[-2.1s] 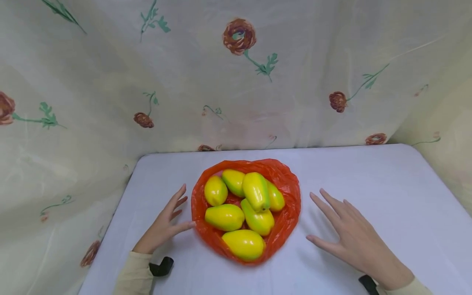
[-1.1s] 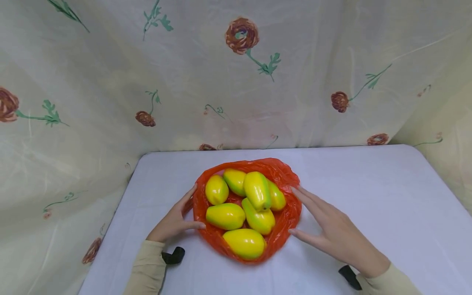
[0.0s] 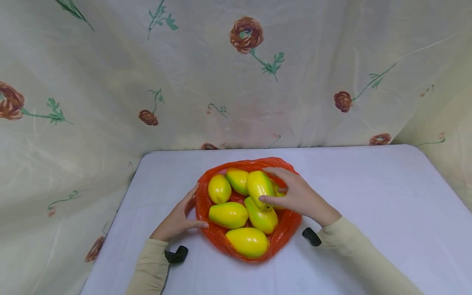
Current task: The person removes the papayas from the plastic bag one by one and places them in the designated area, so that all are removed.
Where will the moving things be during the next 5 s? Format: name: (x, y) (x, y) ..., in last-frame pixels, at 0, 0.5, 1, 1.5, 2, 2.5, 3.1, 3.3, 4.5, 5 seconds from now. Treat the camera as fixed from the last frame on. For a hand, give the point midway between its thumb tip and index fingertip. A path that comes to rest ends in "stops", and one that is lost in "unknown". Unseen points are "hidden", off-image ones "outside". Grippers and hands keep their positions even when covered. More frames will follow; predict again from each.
yellow-green papaya: (260, 189) (260, 189) (260, 190) (262, 191) (264, 192) (274, 192) (286, 190) (290, 189) (314, 185) (318, 186)
right hand: (264, 182) (260, 183) (260, 184) (262, 184) (266, 186) (277, 186) (288, 184) (292, 183) (315, 178) (318, 178)

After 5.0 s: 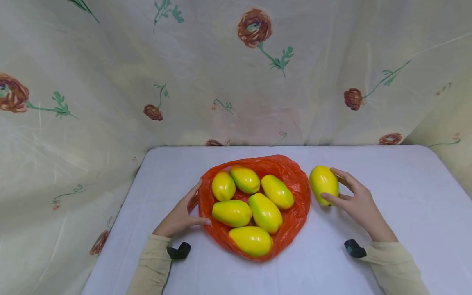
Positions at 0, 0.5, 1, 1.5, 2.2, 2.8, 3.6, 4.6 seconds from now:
right hand: (325, 178) (327, 179) (325, 180) (325, 181) (325, 181) (330, 179) (321, 178) (293, 190)

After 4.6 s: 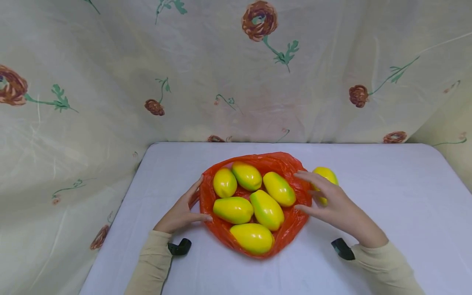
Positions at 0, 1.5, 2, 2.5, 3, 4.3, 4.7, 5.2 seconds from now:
yellow-green papaya: (267, 210) (267, 210) (265, 209) (265, 209) (265, 209) (270, 207) (276, 204) (285, 201)
right hand: (295, 188) (266, 204) (262, 206) (260, 207) (261, 206) (267, 205) (272, 202) (280, 199)

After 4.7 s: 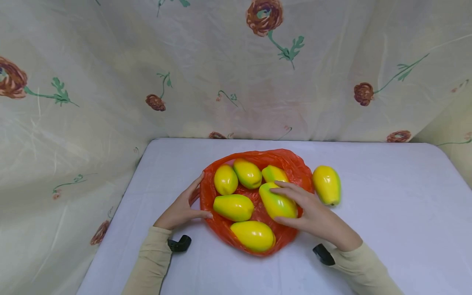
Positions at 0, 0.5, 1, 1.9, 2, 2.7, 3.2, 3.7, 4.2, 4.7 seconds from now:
yellow-green papaya: (278, 202) (286, 199) (297, 194) (320, 188) (323, 188) (342, 184) (352, 182) (357, 183) (357, 185) (355, 187)
right hand: (274, 201) (282, 198) (292, 194) (313, 187) (316, 186) (335, 181) (345, 178) stops

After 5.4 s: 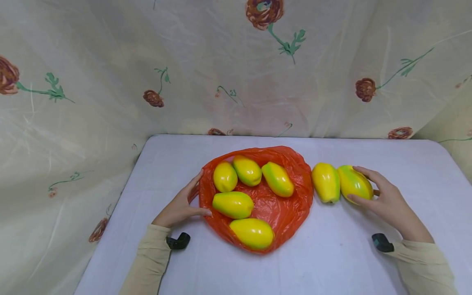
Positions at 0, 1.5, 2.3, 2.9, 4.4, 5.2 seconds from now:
right hand: (347, 177) (354, 175) (347, 173) (331, 177) (284, 183) (279, 181)

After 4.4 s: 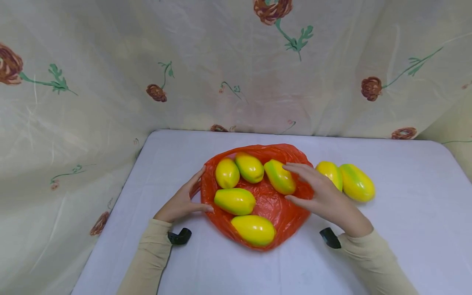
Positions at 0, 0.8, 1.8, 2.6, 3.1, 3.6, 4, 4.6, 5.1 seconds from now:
yellow-green papaya: (280, 177) (280, 177) (279, 177) (279, 177) (280, 177) (282, 176) (286, 177) (294, 180) (303, 188)
right hand: (286, 181) (281, 179) (277, 179) (278, 178) (280, 179) (282, 179) (286, 179) (294, 183) (304, 191)

